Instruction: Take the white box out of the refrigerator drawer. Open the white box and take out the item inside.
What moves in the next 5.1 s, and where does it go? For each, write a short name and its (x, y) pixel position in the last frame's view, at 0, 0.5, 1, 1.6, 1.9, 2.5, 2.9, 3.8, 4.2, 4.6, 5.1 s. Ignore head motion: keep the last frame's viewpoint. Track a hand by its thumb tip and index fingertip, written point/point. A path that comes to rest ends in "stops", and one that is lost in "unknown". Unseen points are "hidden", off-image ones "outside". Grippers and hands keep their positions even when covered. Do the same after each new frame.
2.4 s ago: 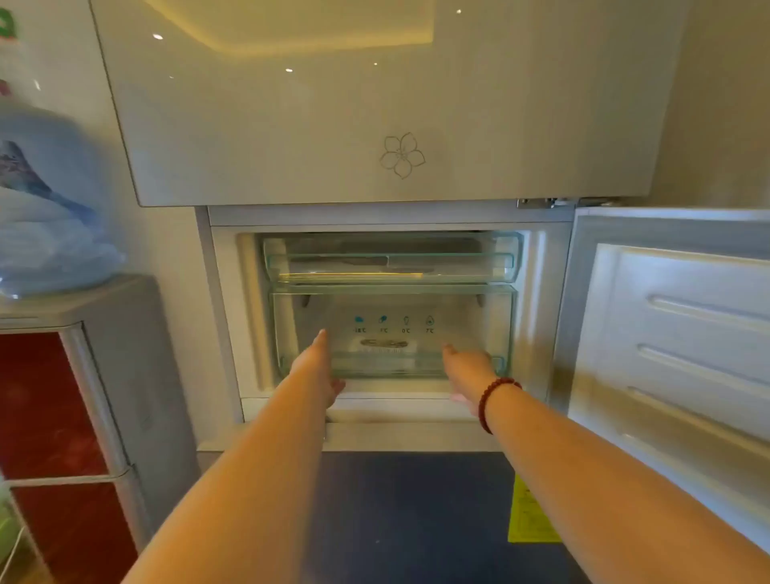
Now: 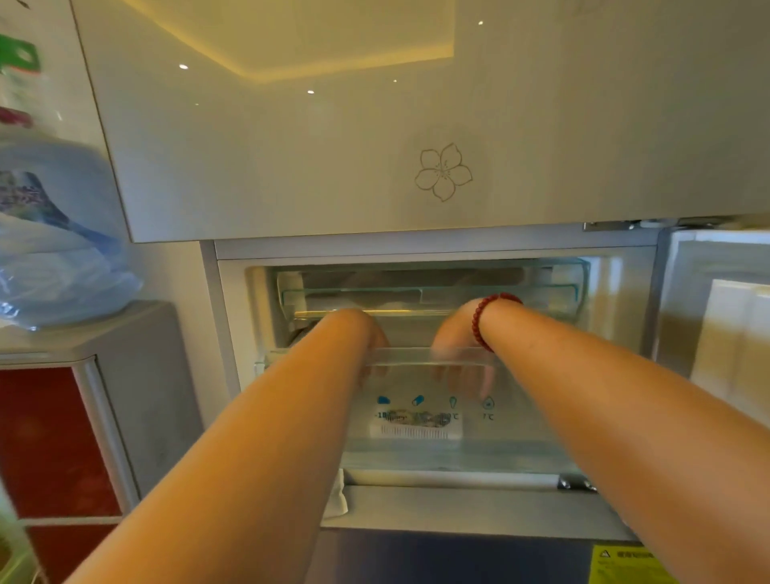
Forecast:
clear plastic drawer with blue icons: (433, 412) (433, 412) (433, 412) (433, 412) (433, 412) (433, 412) (437, 378) (431, 381) stops
white box lid with colorful label: (415, 420) (412, 389) (408, 358) (400, 329) (406, 324) (456, 494) (452, 446) (455, 525) (462, 529) (445, 522) (443, 518)
white slotted box base: (415, 434) (413, 405) (411, 379) (400, 350) (406, 335) (450, 502) (447, 456) (427, 534) (442, 534) (435, 530) (432, 522)

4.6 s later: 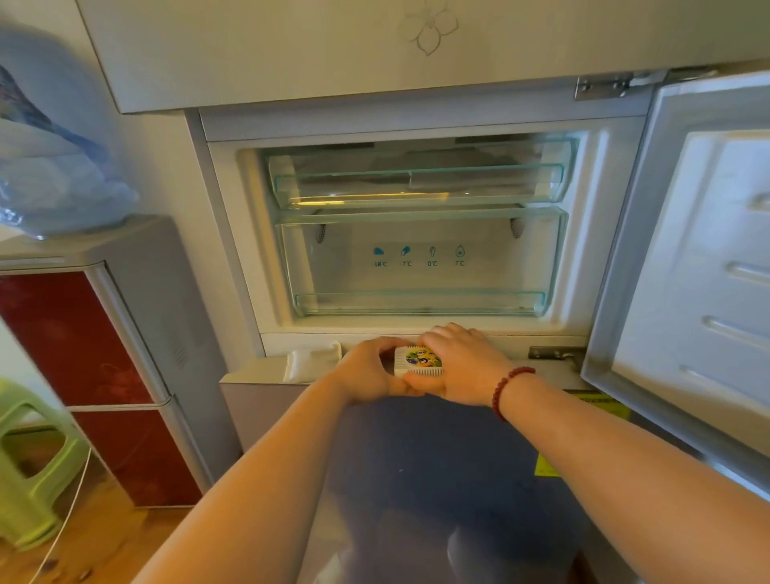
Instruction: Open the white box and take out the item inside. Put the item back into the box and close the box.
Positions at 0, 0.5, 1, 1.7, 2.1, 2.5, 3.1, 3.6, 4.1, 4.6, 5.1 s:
white box lid with colorful label: (423, 359) (422, 357) (441, 325) (501, 365) (531, 362) stops
white slotted box base: (417, 376) (416, 373) (428, 371) (433, 373) (436, 379) (401, 378) stops
small white sachet: hidden hidden (441, 363) (441, 363) (441, 363) (436, 359) (432, 356) (398, 328) (286, 332) (270, 356) (280, 360)
left hand: (424, 392)/(417, 348) (415, 389)/(403, 347) (418, 390)/(406, 348) (415, 389)/(413, 351) (424, 378)/(418, 362) (404, 350)/(398, 370) (401, 348)/(382, 351) (380, 328)/(366, 316) (260, 332)/(259, 328) (247, 347)/(236, 354) (268, 352)/(266, 355)
right hand: (405, 376)/(417, 347) (399, 371)/(420, 349) (421, 325)/(432, 319) (496, 382)/(492, 352) (481, 379)/(485, 338) (479, 374)/(480, 340) (461, 374)/(465, 335) (448, 387)/(452, 373) (401, 377)/(403, 344) (331, 360)/(334, 362) (320, 353)/(316, 330)

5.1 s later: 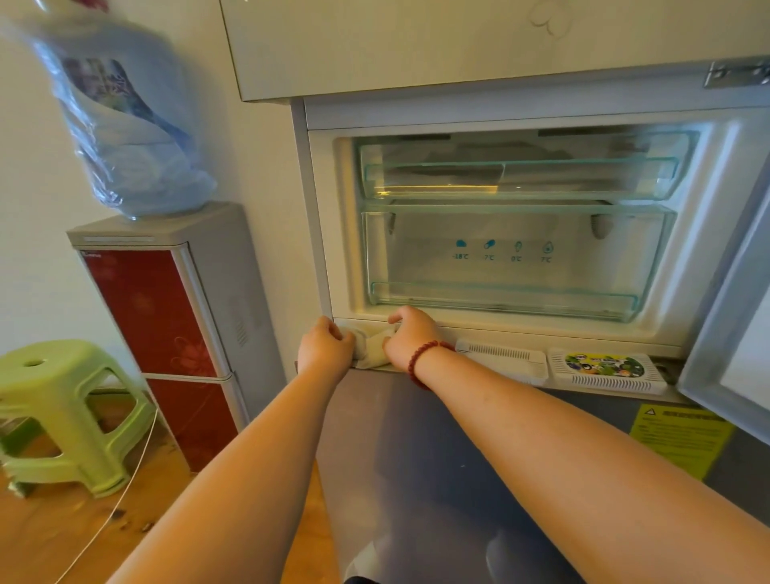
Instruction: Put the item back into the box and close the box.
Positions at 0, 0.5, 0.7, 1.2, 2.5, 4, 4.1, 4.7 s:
white box lid with colorful label: (605, 370) (605, 370) (605, 370) (605, 370) (605, 370) (586, 369) stops
white slotted box base: (502, 362) (502, 362) (502, 362) (502, 362) (502, 362) (531, 379) (529, 378) (525, 382)
small white sachet: (354, 344) (376, 346) (371, 346) (357, 346) stops
small white sachet: (379, 347) (423, 324) (450, 326) (492, 308) (492, 358) (503, 362) stops
left hand: (343, 336)/(340, 338) (364, 326)/(355, 338) (399, 301)/(384, 310) (468, 291)/(460, 289) (471, 348)/(478, 351) (481, 382)/(470, 347) (478, 378)/(469, 342) (476, 385)/(471, 345)
right hand: (394, 341)/(389, 318) (447, 312)/(427, 291) (480, 317)/(452, 290) (516, 315)/(514, 284) (516, 367)/(509, 356) (596, 388)/(580, 356) (592, 390)/(572, 347) (591, 385)/(569, 345)

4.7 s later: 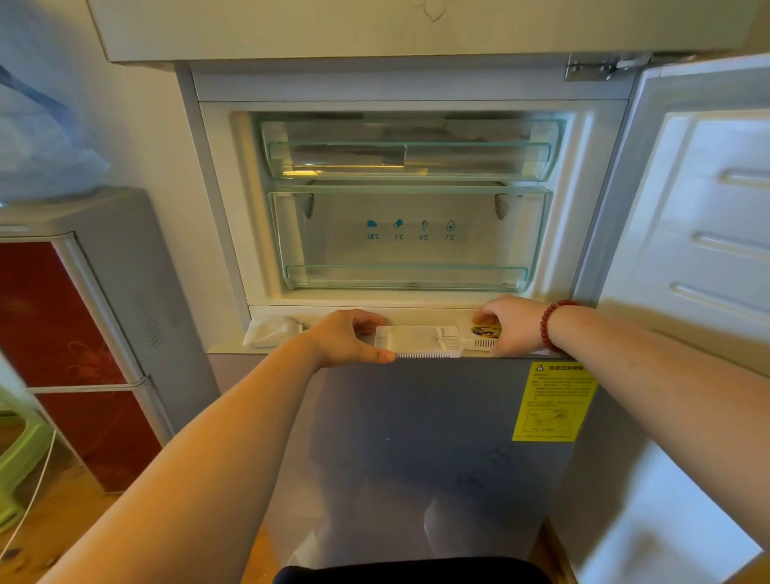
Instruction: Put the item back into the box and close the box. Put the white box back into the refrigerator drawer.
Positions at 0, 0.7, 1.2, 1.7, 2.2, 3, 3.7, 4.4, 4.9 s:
white box lid with colorful label: (486, 332) (496, 336) (492, 338) (450, 315) (407, 330) stops
white slotted box base: (419, 346) (421, 346) (420, 348) (422, 346) (407, 349) stops
right hand: (492, 349)/(475, 316) (490, 349)/(489, 317) (477, 357)/(488, 322) (427, 324)/(417, 304) (394, 337)/(382, 316) stops

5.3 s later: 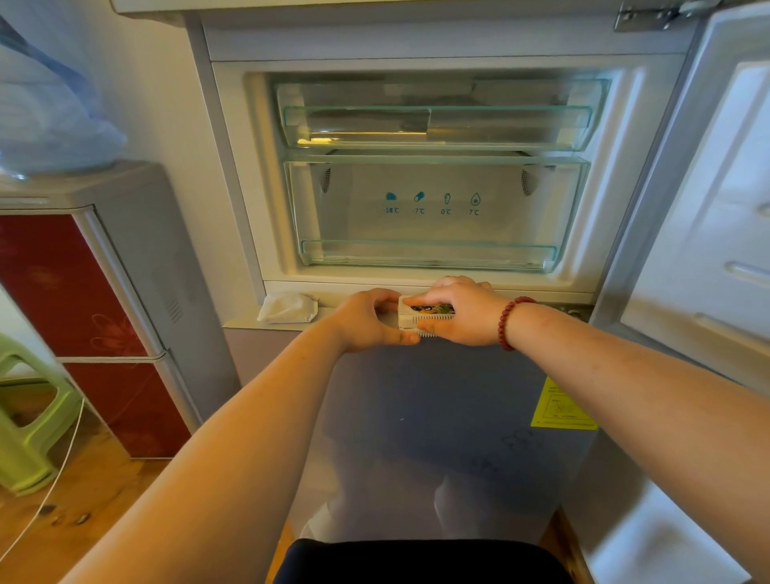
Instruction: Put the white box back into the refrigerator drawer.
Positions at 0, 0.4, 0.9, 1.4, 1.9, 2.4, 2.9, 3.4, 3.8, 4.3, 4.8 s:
white box lid with colorful label: (430, 312) (433, 312) (433, 312) (443, 308) (447, 273) (458, 259) (465, 236) (472, 233) (464, 243) (461, 253) (464, 260)
white slotted box base: (423, 331) (425, 331) (423, 332) (438, 331) (435, 301) (453, 284) (470, 293) (467, 282) stops
small white sachet: hidden hidden hidden hidden hidden (434, 273) (461, 278) (467, 269) (447, 264) (450, 271) hidden
left hand: (418, 340)/(409, 303) (419, 340)/(410, 304) (418, 340)/(410, 304) (415, 338)/(413, 301) (424, 309)/(415, 275) (440, 288)/(417, 262) (463, 294)/(431, 266) (449, 285)/(429, 278) (458, 281)/(424, 254) (445, 283)/(419, 260) (445, 281)/(415, 250)
right hand: (415, 317)/(402, 295) (420, 318)/(404, 298) (422, 330)/(403, 294) (446, 337)/(438, 290) (449, 302)/(438, 262) (464, 270)/(444, 247) (469, 236)/(456, 231) (478, 233)/(466, 228) (469, 241)/(451, 237) (464, 255)/(451, 248) (467, 260)/(455, 253)

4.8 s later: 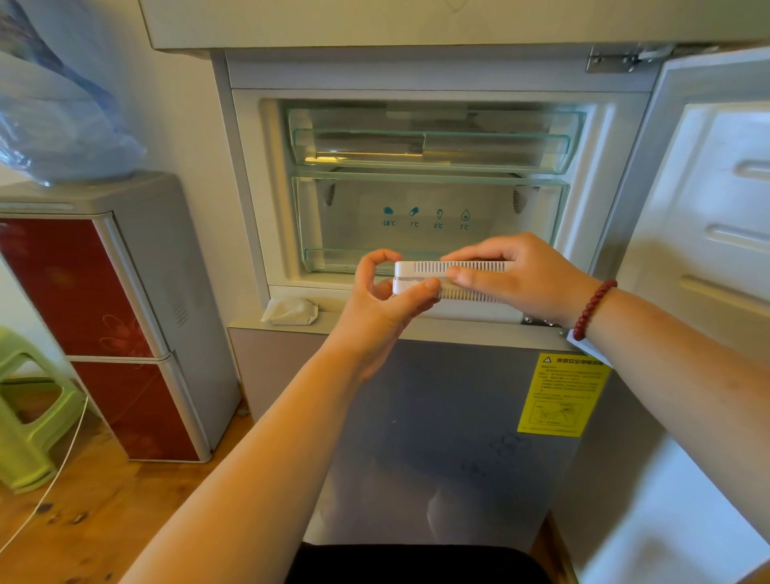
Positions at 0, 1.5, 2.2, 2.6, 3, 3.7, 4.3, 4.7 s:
white box lid with colorful label: (449, 269) (414, 258) (409, 273) (419, 286) (419, 289) (445, 298) (440, 306) (448, 298)
white slotted box base: (449, 290) (415, 276) (409, 289) (415, 301) (417, 310) (443, 323) (439, 331) (447, 322)
left hand: (432, 287)/(406, 259) (346, 250)/(381, 257) (348, 261)/(386, 276) (366, 280)/(407, 292) (391, 294)/(427, 300) (391, 286)/(406, 274) (396, 274)/(376, 284) (406, 270)/(397, 276)
right hand: (451, 268)/(440, 262) (448, 284)/(434, 240) (428, 295)/(422, 265) (415, 311)/(412, 267) (423, 316)/(429, 290) (478, 276)/(458, 301) (495, 254)/(471, 305) (490, 262)/(470, 299)

